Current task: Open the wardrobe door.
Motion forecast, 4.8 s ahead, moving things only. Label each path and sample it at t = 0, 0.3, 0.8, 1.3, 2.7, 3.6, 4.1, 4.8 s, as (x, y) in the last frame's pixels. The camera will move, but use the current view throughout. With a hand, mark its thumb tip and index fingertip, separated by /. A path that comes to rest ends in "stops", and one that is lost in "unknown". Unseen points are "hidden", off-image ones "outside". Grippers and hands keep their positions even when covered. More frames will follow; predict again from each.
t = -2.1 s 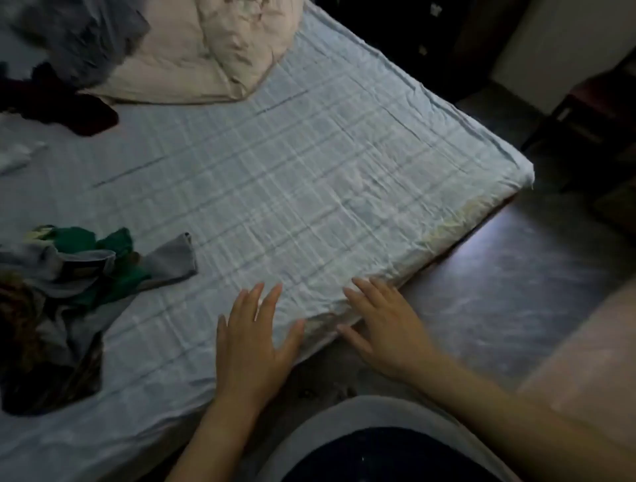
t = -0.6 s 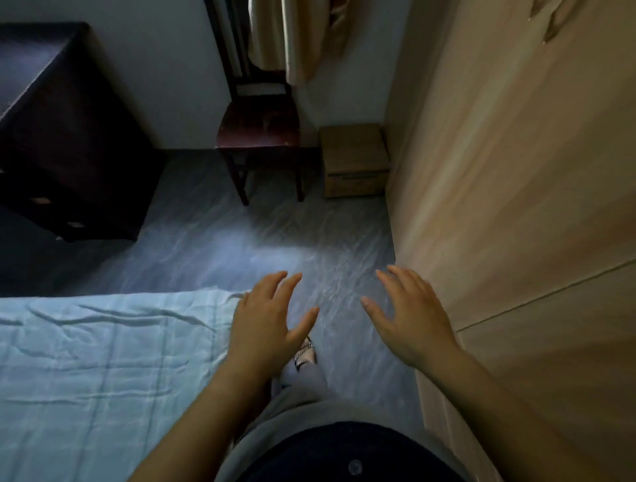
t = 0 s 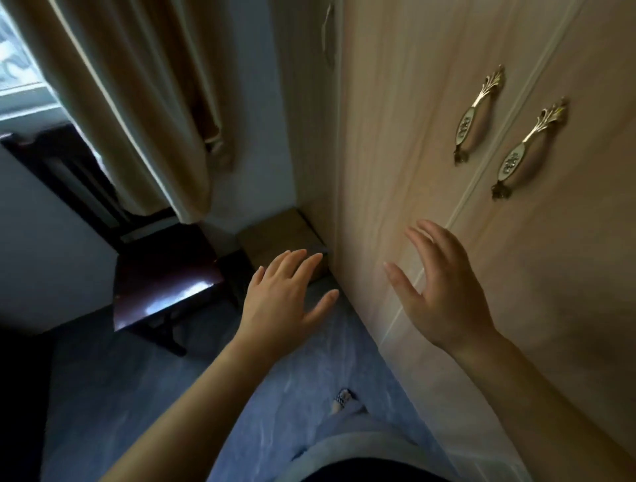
light wood wardrobe door with brass handle: (561, 229) (561, 229) outside outside hidden hidden hidden hidden
light wood wardrobe door with brass handle: (407, 129) (407, 129) (407, 129) (407, 129) (407, 129) (407, 129) (458, 12) (401, 26)
left hand: (337, 289)/(320, 254) (401, 176)/(400, 146) (445, 120)/(484, 73) (417, 123)/(465, 89) unknown
right hand: (390, 260)/(405, 227) (445, 157)/(468, 134) (497, 151)/(565, 117) (460, 163)/(524, 147) unknown

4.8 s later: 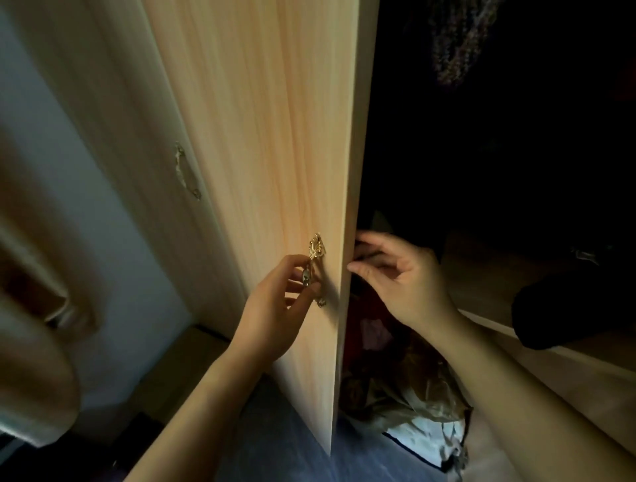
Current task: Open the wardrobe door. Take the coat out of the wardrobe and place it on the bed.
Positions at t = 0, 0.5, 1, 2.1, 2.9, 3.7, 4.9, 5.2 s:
light wood wardrobe door with brass handle: (273, 169) (168, 196) (115, 157) hidden hidden hidden hidden hidden
maroon coat on teal hanger: hidden (290, 25) (290, 25) (290, 25) (290, 25) outside outside outside
left hand: (318, 285)/(318, 263) (101, 361)/(95, 330) outside (79, 234)/(53, 186) outside outside unknown
right hand: (348, 268)/(351, 231) (71, 351)/(83, 277) outside (114, 168)/(128, 118) outside unknown

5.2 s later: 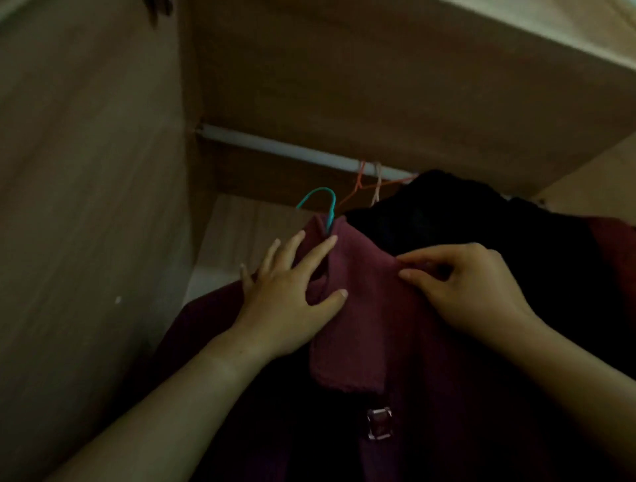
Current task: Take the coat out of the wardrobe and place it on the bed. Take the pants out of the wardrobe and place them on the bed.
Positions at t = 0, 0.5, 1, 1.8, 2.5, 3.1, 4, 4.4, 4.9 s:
maroon coat on teal hanger: (358, 412) outside hidden hidden hidden hidden hidden hidden hidden
left hand: (350, 290)/(339, 232) outside/(397, 436) unknown
right hand: (396, 270)/(391, 262) outside unknown

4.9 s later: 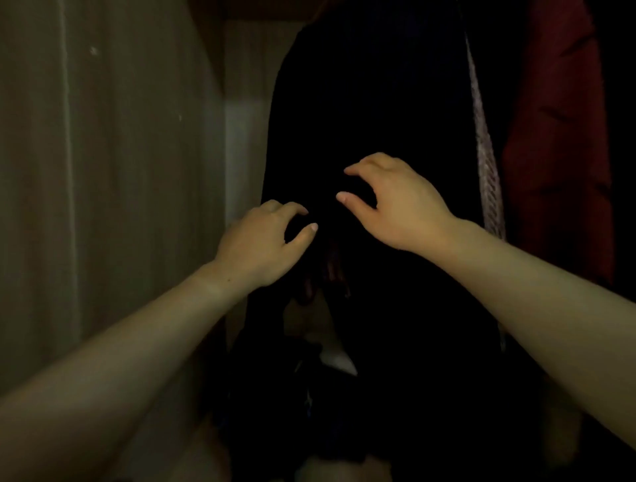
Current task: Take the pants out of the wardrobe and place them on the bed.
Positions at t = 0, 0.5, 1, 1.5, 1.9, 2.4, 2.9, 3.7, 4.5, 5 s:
black pants on orange hanger: (373, 209) (373, 209) (347, 91) (327, 76) (331, 97) (387, 265) outside hidden hidden hidden
left hand: (316, 225)/(307, 211) (332, 87)/(331, 75) (333, 38)/(330, 23) outside (317, 31)/(321, 11) (344, 183)/(351, 182) (585, 422)/(585, 418) unknown
right hand: (339, 191)/(345, 162) (355, 18)/outside outside outside outside (442, 169)/(436, 166) outside unknown

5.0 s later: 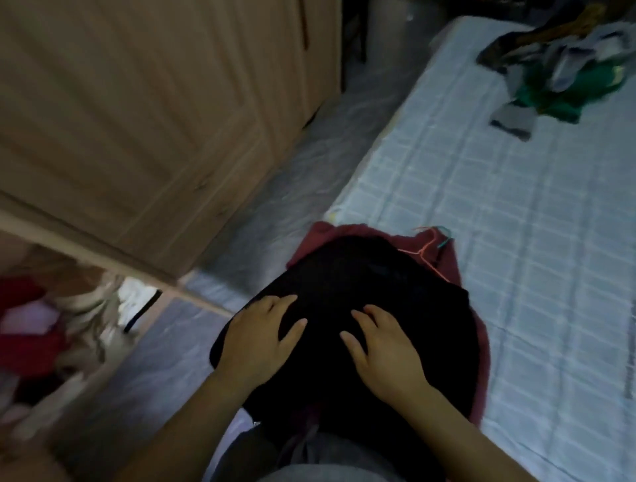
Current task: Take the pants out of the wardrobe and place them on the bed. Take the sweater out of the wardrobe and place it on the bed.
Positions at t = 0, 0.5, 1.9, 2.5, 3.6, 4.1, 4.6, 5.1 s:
left hand: (303, 319)/(294, 295) outside unknown
right hand: (344, 330)/(354, 311) (24, 410)/(69, 375) unknown

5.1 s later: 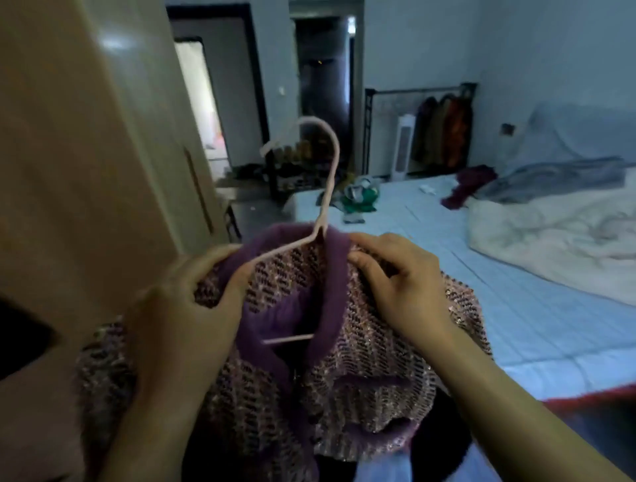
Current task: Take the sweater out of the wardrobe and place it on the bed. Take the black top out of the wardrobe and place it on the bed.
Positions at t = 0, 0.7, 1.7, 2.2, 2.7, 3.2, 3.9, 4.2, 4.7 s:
purple-trimmed tweed sweater on pale hanger: (298, 383) (403, 305) (391, 291) (391, 291) hidden hidden hidden hidden hidden
left hand: (258, 277)/(253, 264) (381, 245)/(376, 244) (353, 318)/(337, 329) (86, 476)/outside unknown
right hand: (351, 251)/(345, 236) (428, 246)/(424, 238) (363, 313)/(354, 316) (100, 417)/(84, 416) unknown

